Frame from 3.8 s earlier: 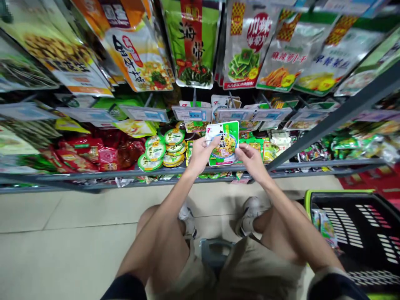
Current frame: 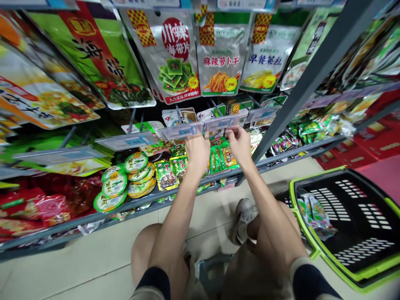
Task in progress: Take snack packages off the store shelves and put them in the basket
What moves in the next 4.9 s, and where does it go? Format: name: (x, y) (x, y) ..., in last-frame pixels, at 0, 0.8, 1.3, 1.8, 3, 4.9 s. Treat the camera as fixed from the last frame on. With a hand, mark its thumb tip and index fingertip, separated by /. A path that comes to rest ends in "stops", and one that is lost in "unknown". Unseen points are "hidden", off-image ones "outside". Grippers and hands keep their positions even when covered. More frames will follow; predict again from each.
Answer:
green and white enoki mushroom snack packet: (217, 133) (214, 123) (214, 123) (214, 123) (214, 123) hidden
green and white enoki mushroom snack packet: hidden hidden hidden (325, 199) (215, 153) (220, 139)
left hand: (209, 133)/(205, 133) (236, 153)/(231, 152) (241, 165)/(241, 166) (243, 166)/(238, 166) (213, 148)/(212, 145) unknown
right hand: (227, 129)/(227, 129) (269, 144)/(257, 144) unknown

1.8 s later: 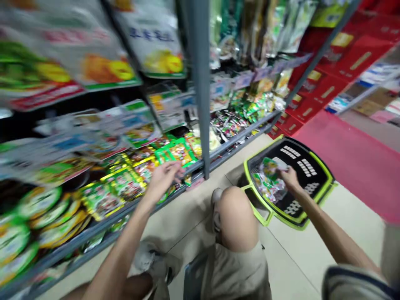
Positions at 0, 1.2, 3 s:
green and white enoki mushroom snack packet: (271, 169) (146, 159) (146, 140)
left hand: (185, 163)/(184, 164) (138, 154)/(142, 149) unknown
right hand: (276, 166)/(280, 171) (153, 146)/(161, 147) (149, 121)/(150, 116)

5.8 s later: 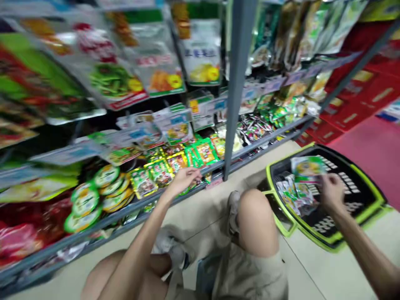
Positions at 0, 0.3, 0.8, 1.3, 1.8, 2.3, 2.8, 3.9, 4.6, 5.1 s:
green and white enoki mushroom snack packet: hidden (239, 127) (144, 152) (166, 146) (179, 137) (177, 134) (172, 136) (177, 137) (175, 137) (174, 136)
left hand: (203, 170)/(201, 173) (165, 154)/(185, 148) (129, 155)/(138, 150) (149, 152)/(154, 157) (169, 134)/(166, 148) (165, 127)/(169, 128) (163, 133)/(164, 149) (165, 130)/(169, 138) (161, 130)/(164, 148) (162, 130)/(164, 146)

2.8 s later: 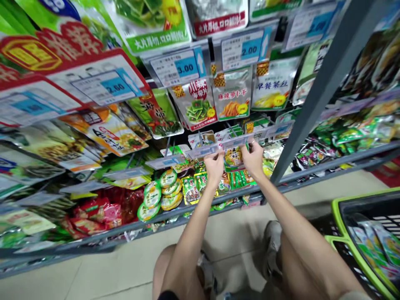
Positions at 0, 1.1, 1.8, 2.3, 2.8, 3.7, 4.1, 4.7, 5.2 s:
left hand: (227, 152)/(224, 166) (229, 149)/(230, 156) (225, 150)/(225, 165) (226, 150)/(224, 163) (229, 147)/(229, 152) (227, 147)/(229, 149) (230, 147)/(229, 143) (232, 146)/(229, 141) (235, 146)/(233, 146)

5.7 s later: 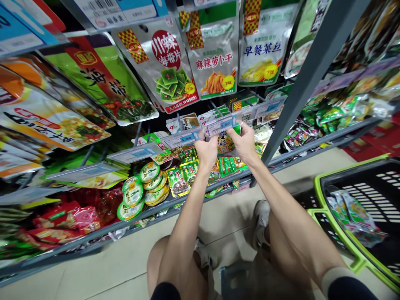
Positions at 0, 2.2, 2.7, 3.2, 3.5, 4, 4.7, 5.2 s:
green and white enoki mushroom snack packet: (224, 140) (217, 127) (217, 127) (217, 127) hidden hidden hidden hidden
green and white enoki mushroom snack packet: hidden hidden hidden outside (301, 117) (174, 108) (229, 146) (223, 134)
left hand: (220, 129)/(218, 127) (221, 165)/(215, 174) (226, 171)/(219, 182) (237, 169)/(232, 178) (215, 152)/(233, 140) (156, 134)/(172, 135) (225, 146)/(221, 156) (218, 131)/(218, 128)
right hand: (226, 127)/(227, 127) (270, 173)/(269, 170) unknown

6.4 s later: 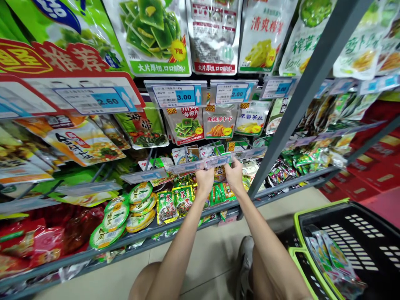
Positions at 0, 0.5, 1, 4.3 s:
green and white enoki mushroom snack packet: (219, 170) (219, 169) (218, 170) (222, 199)
left hand: (214, 162)/(215, 161) (213, 163)/(213, 161) (213, 162)/(212, 158) (226, 206)/(232, 194)
right hand: (224, 161)/(222, 158) (222, 160)/(221, 159) (223, 161)/(221, 160) (223, 240)/(227, 209)

